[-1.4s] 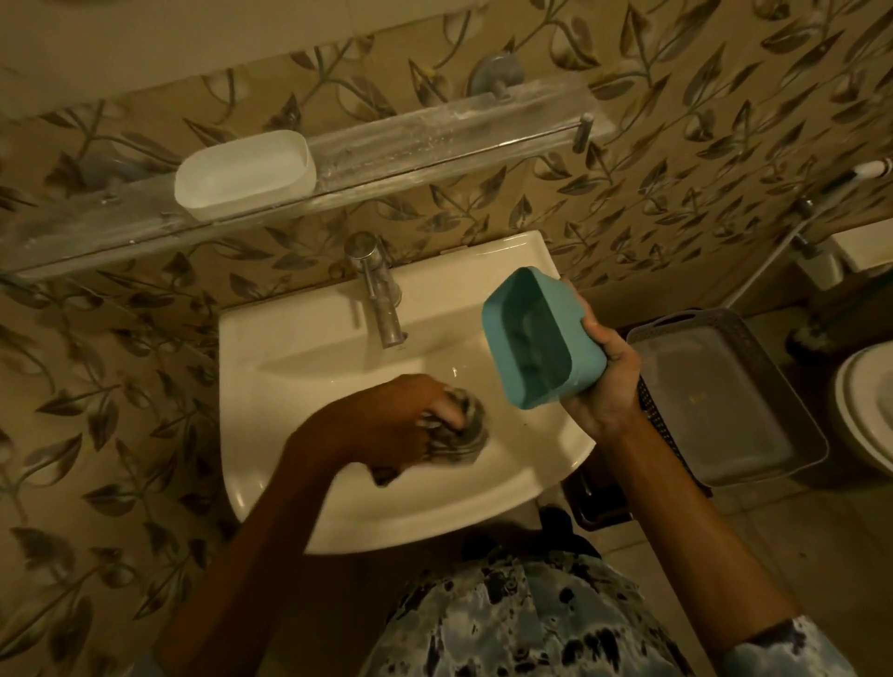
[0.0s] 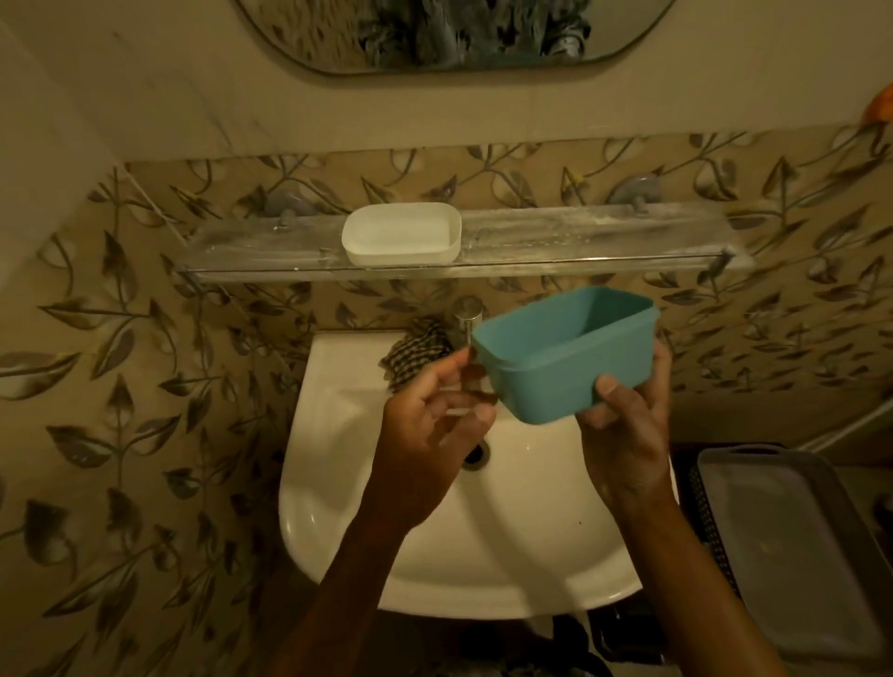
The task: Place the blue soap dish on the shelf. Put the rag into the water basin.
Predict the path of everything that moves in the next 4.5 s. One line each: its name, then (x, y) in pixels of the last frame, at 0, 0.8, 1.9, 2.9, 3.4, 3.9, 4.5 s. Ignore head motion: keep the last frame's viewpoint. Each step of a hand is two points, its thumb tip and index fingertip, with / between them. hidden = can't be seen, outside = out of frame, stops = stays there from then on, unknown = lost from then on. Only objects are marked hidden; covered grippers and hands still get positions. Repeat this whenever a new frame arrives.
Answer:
blue plastic soap dish: (568, 353) (534, 194) (527, 212) stops
checkered rag: (416, 352) (416, 352) (429, 340) (439, 370) (554, 380) (724, 430) (841, 440)
left hand: (490, 407)/(474, 348) (495, 220)/(473, 147) (417, 368)/(420, 363) (455, 348)/(432, 329) (524, 362)/(524, 350) (616, 406)/(631, 413) (751, 359)/(721, 381)
right hand: (596, 381)/(623, 325) (568, 207)/(588, 181) (600, 397)/(612, 368) (440, 428)/(453, 345) (597, 327)/(571, 329) (761, 320)/(737, 340) outside

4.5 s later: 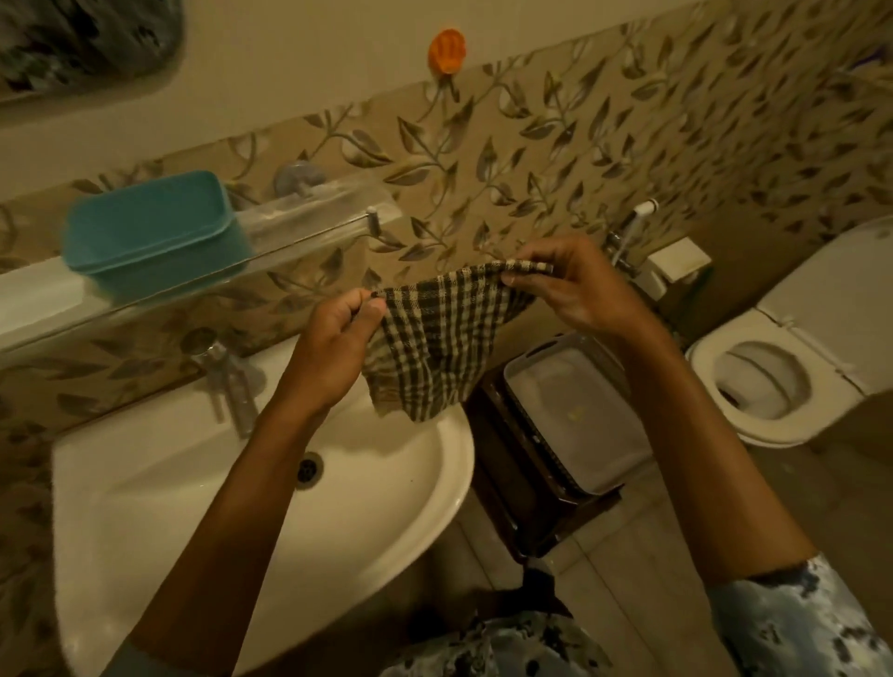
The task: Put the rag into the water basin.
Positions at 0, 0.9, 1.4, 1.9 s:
checkered rag: (435, 338) (585, 328) (586, 397) (586, 411)
left hand: (384, 297)/(391, 322) (548, 335)/(543, 332) (587, 437)/(590, 441) (603, 469)/(597, 463)
right hand: (506, 280)/(497, 283) (602, 309)/(605, 316) (633, 419)/(630, 422) (632, 454)/(632, 451)

